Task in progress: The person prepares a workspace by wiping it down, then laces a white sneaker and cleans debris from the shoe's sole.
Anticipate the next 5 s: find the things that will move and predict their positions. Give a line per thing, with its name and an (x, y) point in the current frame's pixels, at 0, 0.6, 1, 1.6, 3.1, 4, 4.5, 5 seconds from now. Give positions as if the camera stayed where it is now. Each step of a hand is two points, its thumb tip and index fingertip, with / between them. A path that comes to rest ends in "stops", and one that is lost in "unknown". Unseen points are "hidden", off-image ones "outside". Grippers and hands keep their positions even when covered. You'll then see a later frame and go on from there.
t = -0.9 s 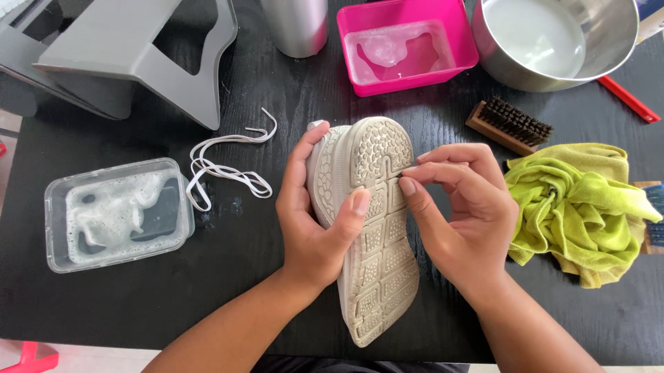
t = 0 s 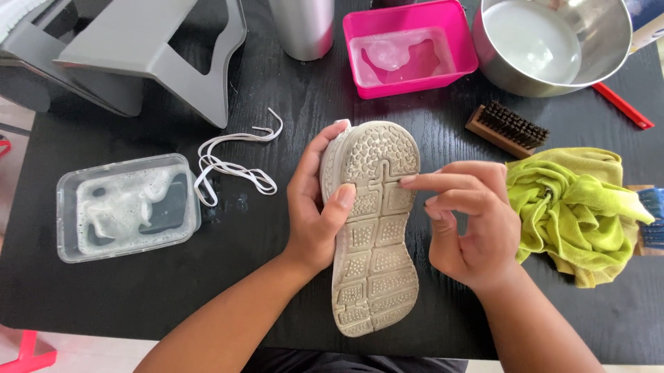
white sneaker with beige sole: (371, 225) (347, 219) (348, 230) (350, 227) (367, 258) (375, 258) (376, 257) (366, 257)
left hand: (349, 186)/(341, 128) (311, 170)/(313, 127) (307, 177)/(312, 136) (319, 181)/(325, 133) (371, 220)/(368, 157) (387, 235)/(375, 161) (384, 229)/(374, 161) (371, 216)/(371, 157)
right hand: (441, 201)/(438, 208) outside outside (463, 251)/(478, 245) (409, 224)/(411, 215) (419, 220)/(428, 167) (431, 214)/(428, 162) (416, 217)/(414, 210)

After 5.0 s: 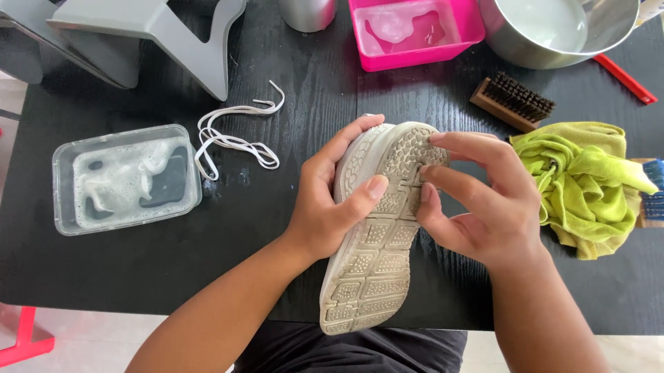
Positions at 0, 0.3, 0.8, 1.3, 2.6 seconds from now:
white sneaker with beige sole: (376, 223) (374, 223) (368, 224) (369, 225) (361, 208)
left hand: (382, 179)/(381, 122) (381, 174)/(380, 123) (377, 160)/(375, 130) (378, 159)/(375, 128) (350, 145)/(351, 107)
right hand: (427, 183)/(424, 175) (422, 177)/(421, 171) (408, 167)/(406, 162) (410, 170)/(407, 160) (494, 128)/(484, 130)

